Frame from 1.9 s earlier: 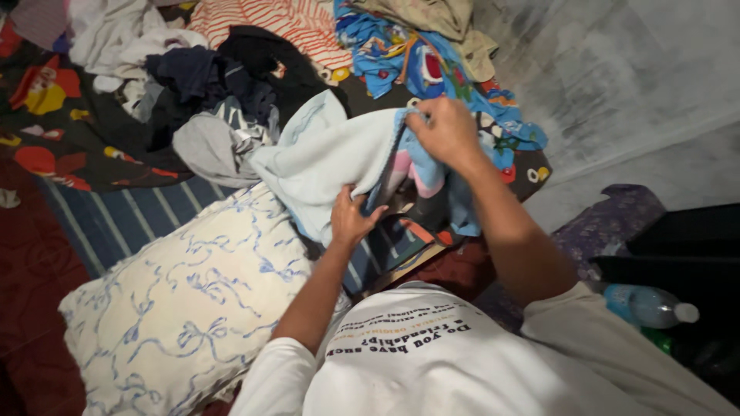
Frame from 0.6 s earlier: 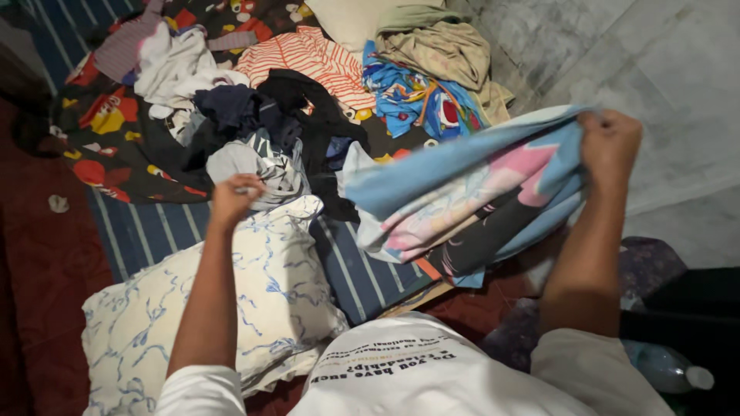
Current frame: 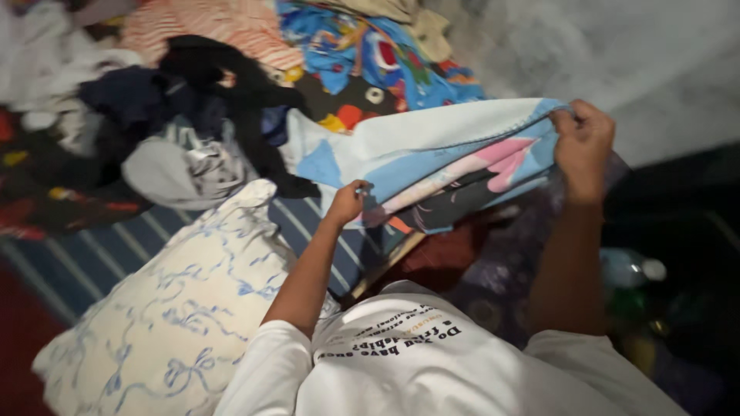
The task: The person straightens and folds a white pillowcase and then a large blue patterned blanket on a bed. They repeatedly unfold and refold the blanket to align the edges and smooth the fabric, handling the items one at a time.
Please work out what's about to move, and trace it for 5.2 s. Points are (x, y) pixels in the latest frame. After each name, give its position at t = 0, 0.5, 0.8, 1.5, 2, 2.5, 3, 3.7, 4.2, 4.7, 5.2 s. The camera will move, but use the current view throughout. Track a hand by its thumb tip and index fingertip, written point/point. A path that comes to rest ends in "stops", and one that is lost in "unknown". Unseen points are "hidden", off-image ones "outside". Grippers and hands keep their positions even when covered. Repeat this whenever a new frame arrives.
light blue cartoon-print blanket: (428, 164) (435, 166) (438, 163) (431, 157) (269, 7) (169, 66) (254, 154) (278, 123) (314, 112) (300, 140) (314, 136)
left hand: (364, 194)/(365, 183) (388, 207)/(384, 188) (373, 200)/(372, 186) (298, 150)/(286, 135) outside outside (308, 155)/(307, 136) (88, 174)/(75, 177) (125, 165)/(133, 169) (312, 187)/(305, 185) (252, 191)/(253, 194)
right hand: (554, 113)/(558, 126) (574, 142)/(574, 150) (580, 141)/(579, 149) (532, 91)/(541, 94) outside outside (354, 162)/(333, 130) outside (471, 60)/(452, 77) (400, 179)/(420, 177) (446, 205)/(454, 206)

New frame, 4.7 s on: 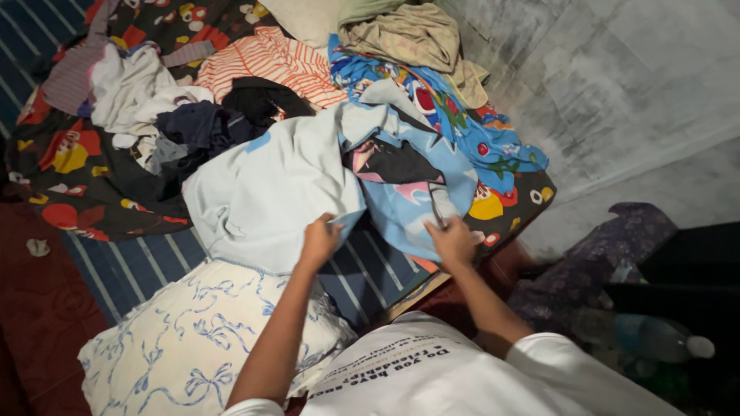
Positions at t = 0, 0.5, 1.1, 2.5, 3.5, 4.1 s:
light blue cartoon-print blanket: (335, 179) (349, 176) (336, 162) (318, 224) (321, 223) (309, 220)
left hand: (341, 224)/(335, 221) (287, 222)/(288, 224) (179, 166)/(184, 168) (362, 277)/(362, 268) (364, 300)/(361, 279) (325, 296)/(328, 288)
right hand: (428, 224)/(448, 224) (475, 254)/(483, 256) (407, 196)/(388, 184) (371, 270)/(374, 265) (375, 270)/(378, 269) (349, 276)/(356, 252)

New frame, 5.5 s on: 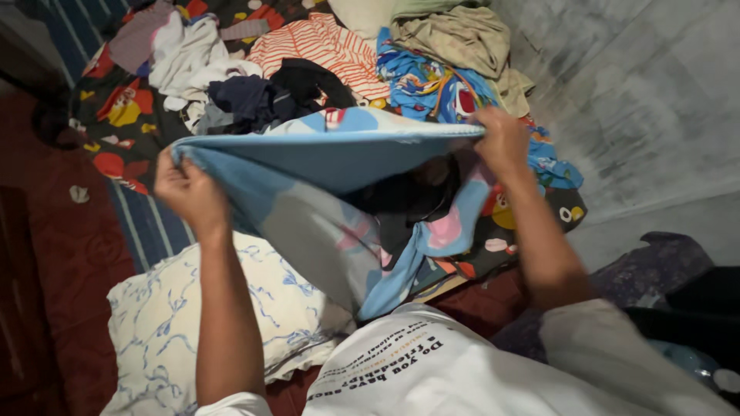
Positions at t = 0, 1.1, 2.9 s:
light blue cartoon-print blanket: (341, 196) (333, 208) (355, 207)
left hand: (186, 153)/(192, 143) (374, 164)/(368, 143) (315, 231)/(321, 230)
right hand: (476, 137)/(472, 119) (382, 153)/(376, 141) (454, 194)/(454, 201)

